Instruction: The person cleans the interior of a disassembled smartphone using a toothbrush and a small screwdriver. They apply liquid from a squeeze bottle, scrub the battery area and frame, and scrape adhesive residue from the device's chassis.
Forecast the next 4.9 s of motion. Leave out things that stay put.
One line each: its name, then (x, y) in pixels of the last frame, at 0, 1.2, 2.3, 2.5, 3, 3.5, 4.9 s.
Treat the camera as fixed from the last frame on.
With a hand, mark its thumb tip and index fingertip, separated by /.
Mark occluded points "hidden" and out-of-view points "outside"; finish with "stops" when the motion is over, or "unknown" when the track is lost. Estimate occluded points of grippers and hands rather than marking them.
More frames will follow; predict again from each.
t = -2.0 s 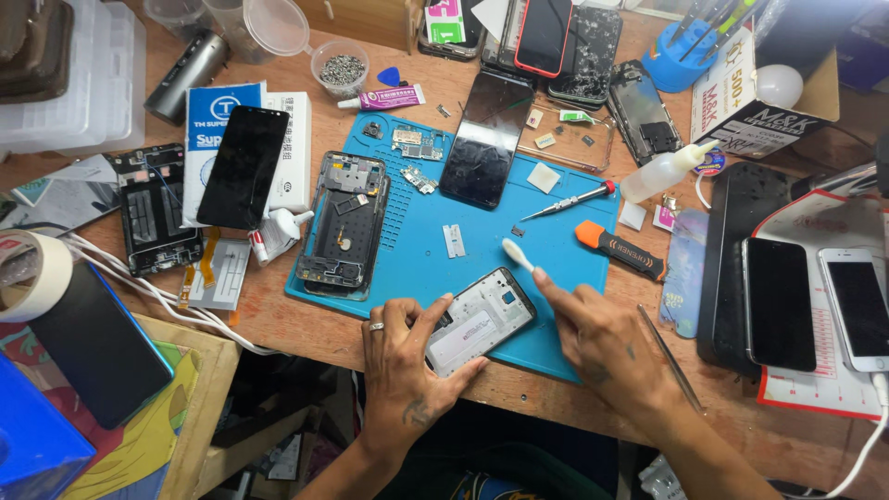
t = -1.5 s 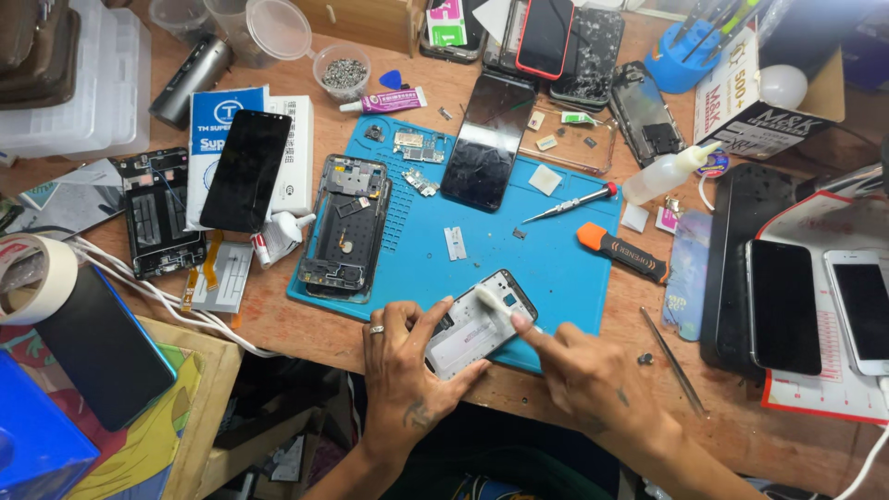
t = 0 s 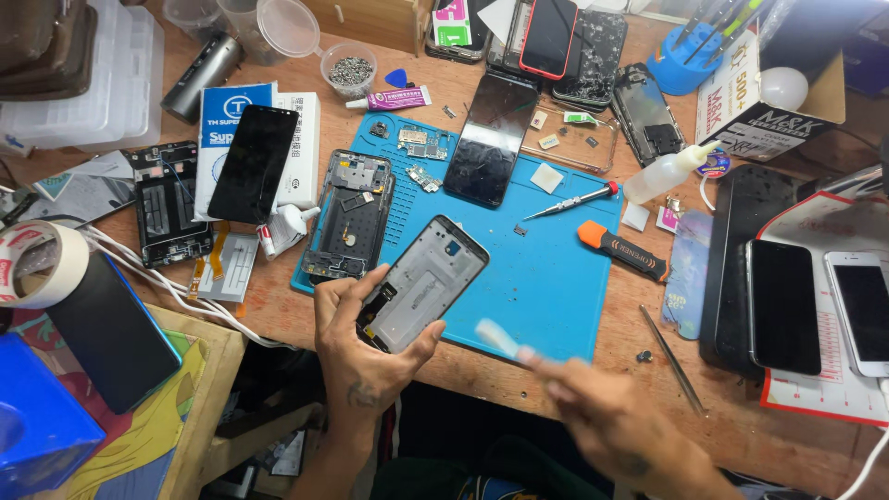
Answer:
green and white toothbrush: (525, 356) (481, 375) (578, 278) (507, 312) (544, 260) (534, 243) (498, 222)
opened smartphone chassis with silver interior: (422, 285) (382, 261) (439, 277) (477, 280) (453, 255) (457, 235) (441, 243)
left hand: (440, 328)/(382, 270) (409, 301)/(345, 255) (459, 320)/(406, 262) (488, 325)/(438, 258) (482, 301)/(422, 269) (412, 235)/(446, 249) (407, 239)/(424, 237)
right hand: (557, 402)/(529, 358) (515, 399)/(474, 363) (583, 304)/(579, 262) (538, 332)/(499, 305) (557, 292)/(552, 263) (553, 260)/(542, 230) (532, 245)/(511, 215)

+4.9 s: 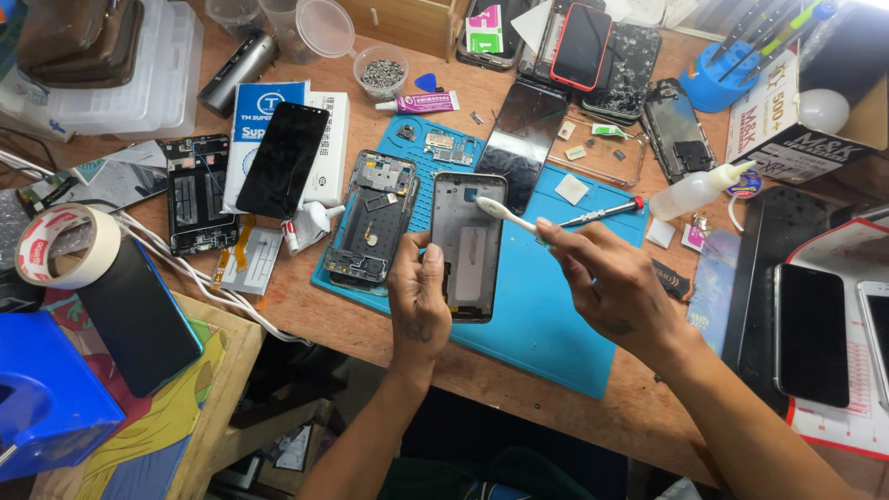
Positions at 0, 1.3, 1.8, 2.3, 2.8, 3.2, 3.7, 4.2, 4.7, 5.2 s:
green and white toothbrush: (536, 231) (689, 268) stops
opened smartphone chassis with silver interior: (465, 247) (525, 302) (531, 283) (529, 299) (540, 299) stops
small silver screwdriver with red cap: (599, 214) (599, 214) (606, 217) (615, 192) (625, 252) (522, 242) (505, 244) (480, 249) stops
left hand: (433, 241)/(449, 240) (518, 266)/(512, 265) (520, 290)/(495, 249) (495, 347)/(469, 272) (509, 350)/(484, 268) (501, 347)/(484, 265) (499, 342)/(489, 266) (498, 341)/(494, 273) (499, 337)/(486, 267) (502, 339)/(488, 266)
right hand: (559, 255)/(540, 224) (692, 282)/(707, 266) (617, 229)/(614, 202) (629, 221)/(636, 206) (633, 265)/(633, 253) (530, 264)/(548, 218) (505, 268)/(517, 228) (482, 274)/(487, 234) (492, 277)/(480, 235) (506, 274)/(482, 238)

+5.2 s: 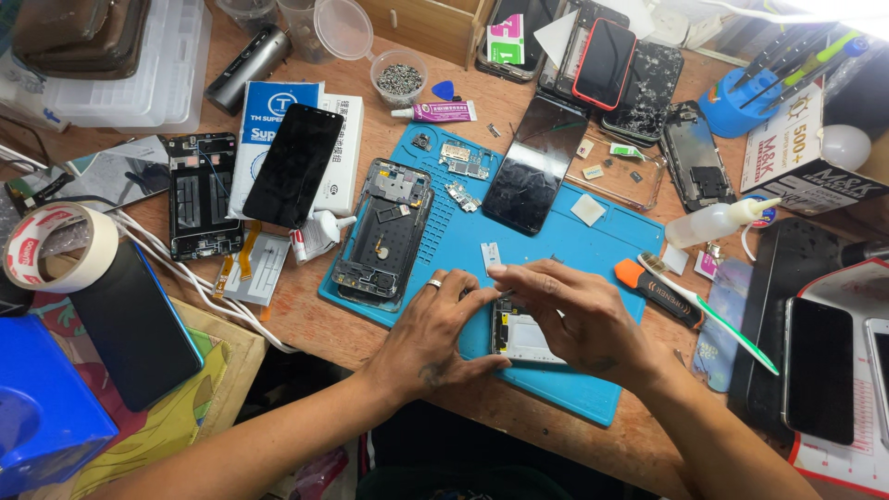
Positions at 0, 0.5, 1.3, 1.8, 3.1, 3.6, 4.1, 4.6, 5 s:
opened smartphone chassis with silver interior: (554, 333) (554, 332) (557, 329) (553, 330) (554, 334) (578, 346) (578, 346) (554, 334) (556, 331)
small silver screwdriver with red cap: (500, 285) (506, 282) (526, 281) (512, 279) (536, 282) (569, 281) (601, 275) (540, 281) (539, 280)
left hand: (510, 368)/(497, 292) (506, 371)/(497, 290) (507, 368)/(499, 292) (506, 370)/(495, 290) (489, 314)/(483, 309) (444, 174)/(435, 175) (398, 61)/(411, 41) (511, 373)/(498, 290) (513, 372)/(499, 294)
right hand: (518, 306)/(496, 270) (522, 300)/(506, 265) (509, 298)/(514, 254) (514, 307)/(506, 253) (526, 300)/(545, 248) (550, 289)/(570, 240) (577, 283)/(607, 231) (533, 289)/(546, 244) (534, 290)/(548, 248)

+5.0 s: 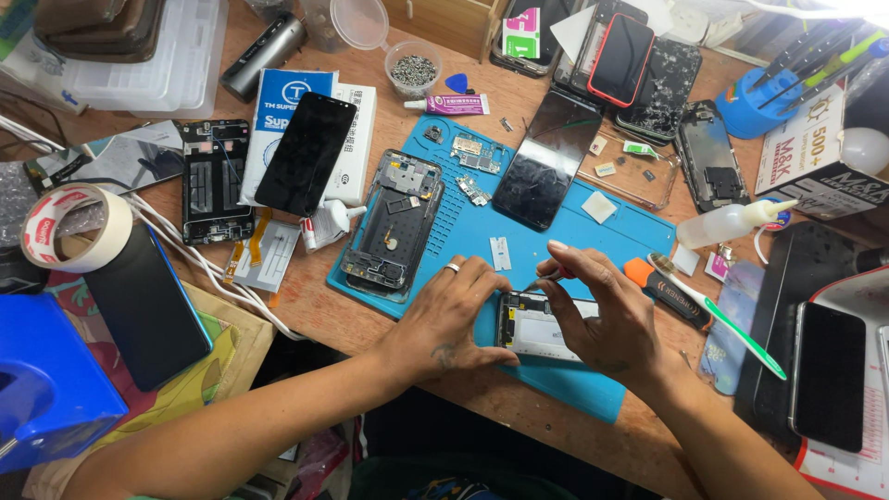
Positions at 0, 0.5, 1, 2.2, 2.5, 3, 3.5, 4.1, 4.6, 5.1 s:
right hand: (541, 286)/(557, 244) (540, 289)/(553, 246) (538, 289)/(553, 246) (530, 294)/(531, 264) (539, 297)/(533, 255) (532, 301)/(526, 263) (536, 297)/(524, 267) (539, 295)/(527, 258) (531, 300)/(526, 266) (527, 297)/(535, 262)

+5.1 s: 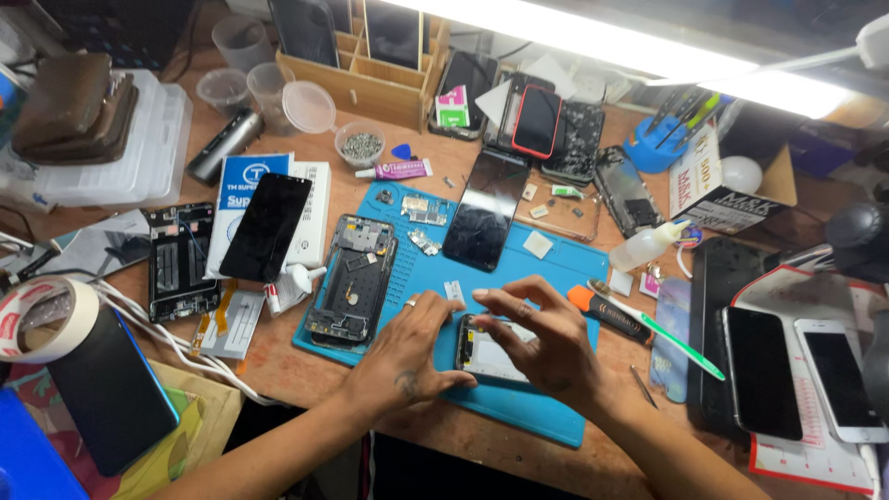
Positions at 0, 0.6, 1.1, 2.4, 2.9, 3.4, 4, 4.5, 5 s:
small silver screwdriver with red cap: (489, 311) (497, 308) (492, 306) (540, 290) (549, 291) (552, 302) (536, 308) stops
left hand: (474, 386)/(462, 309) (468, 347)/(460, 321) (459, 328)/(463, 319) (466, 285)/(448, 290) (350, 118)/(350, 116) (484, 332)/(481, 323) (494, 387)/(478, 313) stops
right hand: (479, 326)/(479, 293) (485, 323)/(494, 285) (489, 323)/(498, 282) (534, 304)/(556, 264) (539, 301)/(560, 265) (546, 317)/(572, 280) (534, 323)/(551, 288) (513, 323)/(528, 291) (520, 323)/(534, 299)

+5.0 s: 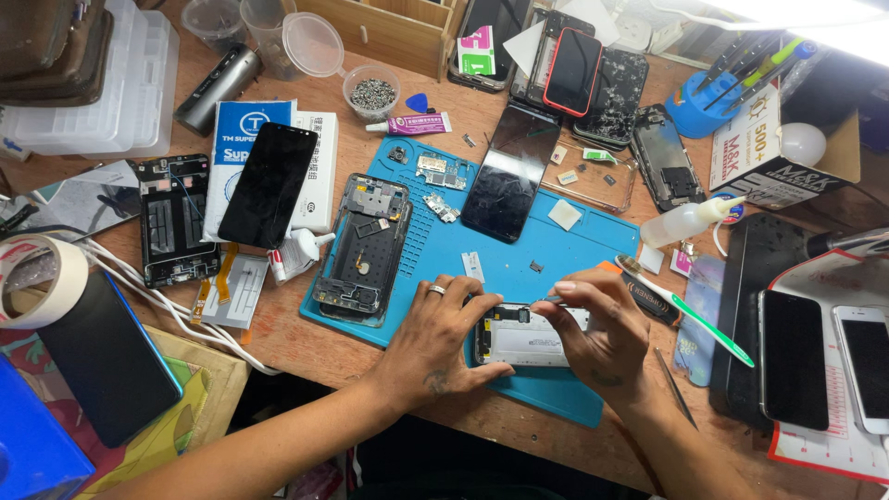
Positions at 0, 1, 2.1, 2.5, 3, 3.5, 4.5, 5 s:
small silver screwdriver with red cap: (553, 299) (553, 302) (553, 301) (561, 299) (567, 294) (586, 299) (594, 296) (593, 288)
left hand: (508, 376)/(495, 300) (507, 377)/(493, 301) (510, 376)/(493, 301) (507, 372)/(493, 298) (512, 362)/(496, 300) (525, 317)/(518, 305) (374, 79)/(383, 70) (529, 377)/(516, 295)
right hand: (539, 310)/(558, 286) (542, 318)/(560, 289) (547, 319)/(569, 284) (545, 311)/(569, 279) (561, 303)/(590, 266) (579, 311)/(617, 278) (588, 309)/(626, 274) (584, 296)/(616, 262)

